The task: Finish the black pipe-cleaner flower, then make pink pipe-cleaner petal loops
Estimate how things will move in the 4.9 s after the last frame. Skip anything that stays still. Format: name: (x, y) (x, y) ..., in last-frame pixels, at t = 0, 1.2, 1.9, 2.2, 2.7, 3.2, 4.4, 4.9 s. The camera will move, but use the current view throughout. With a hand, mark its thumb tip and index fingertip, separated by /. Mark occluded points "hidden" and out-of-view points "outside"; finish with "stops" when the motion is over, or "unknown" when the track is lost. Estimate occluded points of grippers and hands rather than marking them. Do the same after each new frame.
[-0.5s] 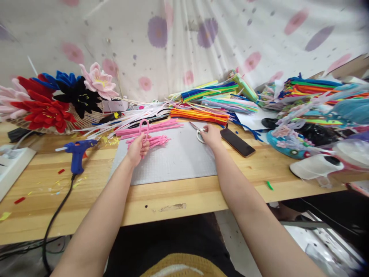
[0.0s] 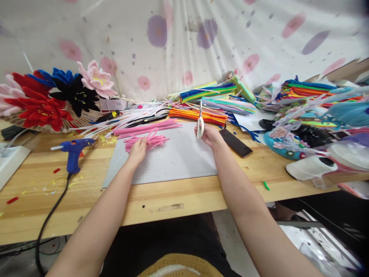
white-handled scissors: (200, 125) (174, 138) (175, 137) (180, 136) (199, 130) (199, 131) (199, 134) (201, 135)
long pink pipe cleaner: (150, 135) (163, 137) (163, 137) (139, 126) hidden hidden hidden hidden
bunch of short pink pipe cleaners: (151, 142) (151, 142) (151, 142) (151, 142) (150, 141) (160, 131) (154, 128) (156, 127)
left hand: (147, 136)/(150, 145) (159, 140)/(161, 145) (159, 141)/(161, 148) (137, 134)/(141, 136) (151, 147)/(150, 136) (159, 135)/(159, 131) (155, 138)/(153, 129) (153, 137)/(153, 134)
right hand: (198, 124)/(196, 126) (183, 125)/(167, 141) (178, 126)/(171, 140) (182, 125)/(176, 142) (197, 134)/(203, 130) (199, 133)/(202, 128) (199, 135)/(206, 130) (203, 138)/(206, 134)

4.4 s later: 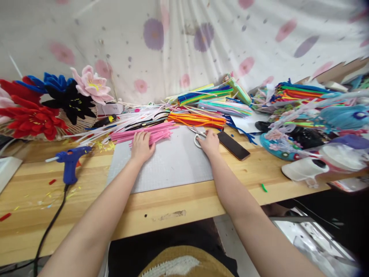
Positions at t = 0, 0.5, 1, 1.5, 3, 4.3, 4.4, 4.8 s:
white-handled scissors: (198, 137) (200, 138) (209, 135) (192, 135) (199, 138) stops
left hand: (154, 143)/(152, 134) (152, 142)/(152, 138) (146, 137)/(146, 136) (152, 138)/(152, 137) (161, 145)/(162, 145) (165, 150)/(165, 150) (165, 150)/(165, 150) (167, 152)/(165, 152)
right hand: (198, 138)/(205, 132) (202, 141)/(204, 137) (207, 138)/(212, 133) (189, 134)/(188, 128) (166, 136)/(164, 136) (157, 141)/(160, 144) (156, 142)/(160, 145) (159, 139)/(162, 142)

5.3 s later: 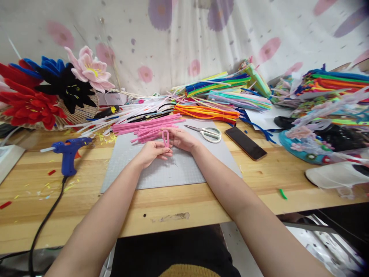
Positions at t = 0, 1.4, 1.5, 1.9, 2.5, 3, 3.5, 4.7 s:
short pink pipe-cleaner petal piece: (165, 138) (168, 142) (170, 146) (167, 151) stops
short pink pipe-cleaner petal piece: hidden hidden hidden hidden (158, 128) (158, 136) (159, 137) (167, 142)
left hand: (171, 149)/(171, 149) (168, 149)/(165, 145) (162, 145)/(158, 144) (142, 137)/(142, 136) (149, 133)/(151, 130) (163, 142)/(164, 143) (168, 145)/(166, 146) (171, 154)/(171, 154)
right hand: (168, 130)/(162, 132) (169, 134)/(171, 135) (170, 135)/(172, 136) (172, 133)/(170, 130) (170, 124)/(170, 127) (159, 138)/(166, 139) (158, 140)/(165, 140) (165, 132)/(166, 138)

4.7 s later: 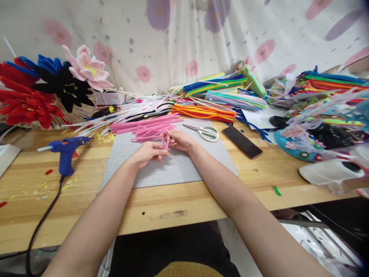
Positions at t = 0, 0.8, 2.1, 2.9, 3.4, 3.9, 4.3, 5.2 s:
short pink pipe-cleaner petal piece: (165, 140) (169, 138) (161, 150) stops
short pink pipe-cleaner petal piece: hidden hidden (162, 133) (160, 134) (160, 133) (159, 133) (168, 139) (171, 137)
left hand: (169, 153)/(169, 153) (173, 146)/(159, 143) (152, 139)/(153, 136) (162, 138)/(163, 133) (166, 142)/(166, 134) (166, 144)/(166, 136) (171, 148)/(173, 141) (174, 145)/(165, 136)
right hand: (163, 131)/(164, 137) (166, 125)/(173, 130) (173, 131)/(175, 132) (164, 137)/(168, 137) (162, 139)/(166, 140) (163, 134)/(164, 135) (165, 130)/(164, 133) (166, 125)/(171, 128)

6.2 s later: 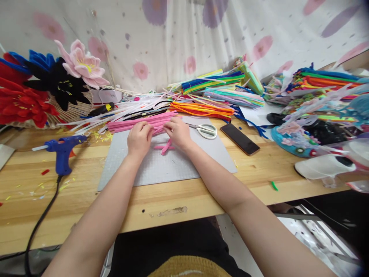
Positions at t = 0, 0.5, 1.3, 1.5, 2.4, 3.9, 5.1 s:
short pink pipe-cleaner petal piece: (158, 129) (159, 127) (157, 134) (157, 134) (164, 134) (167, 137) (162, 142)
left hand: (153, 130)/(155, 128) (151, 130)/(153, 132) (161, 138)/(161, 138) (162, 139)/(161, 138) (166, 145)/(165, 140) (170, 148)/(163, 141) (155, 139)/(150, 136)
right hand: (162, 128)/(162, 130) (165, 121)/(166, 125) (157, 132)/(159, 136) (156, 132)/(158, 136) (160, 124)/(168, 128) (162, 122)/(164, 129) (175, 121)/(175, 125)

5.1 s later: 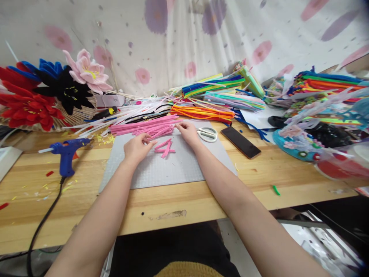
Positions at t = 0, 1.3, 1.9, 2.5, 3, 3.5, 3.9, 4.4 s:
short pink pipe-cleaner petal piece: hidden (158, 127) (158, 131) (159, 130) (167, 139) stops
left hand: (156, 142)/(151, 139) (147, 131)/(149, 131) (163, 142)/(162, 141) (165, 141)/(163, 140) (168, 148)/(163, 140) (168, 148)/(162, 140) (169, 146)/(161, 140) (172, 147)/(162, 141)
right hand: (176, 125)/(176, 129) (169, 124)/(168, 125) (161, 129)/(164, 131) (162, 129)/(166, 131) (167, 126)/(162, 129) (168, 125)/(164, 132) stops

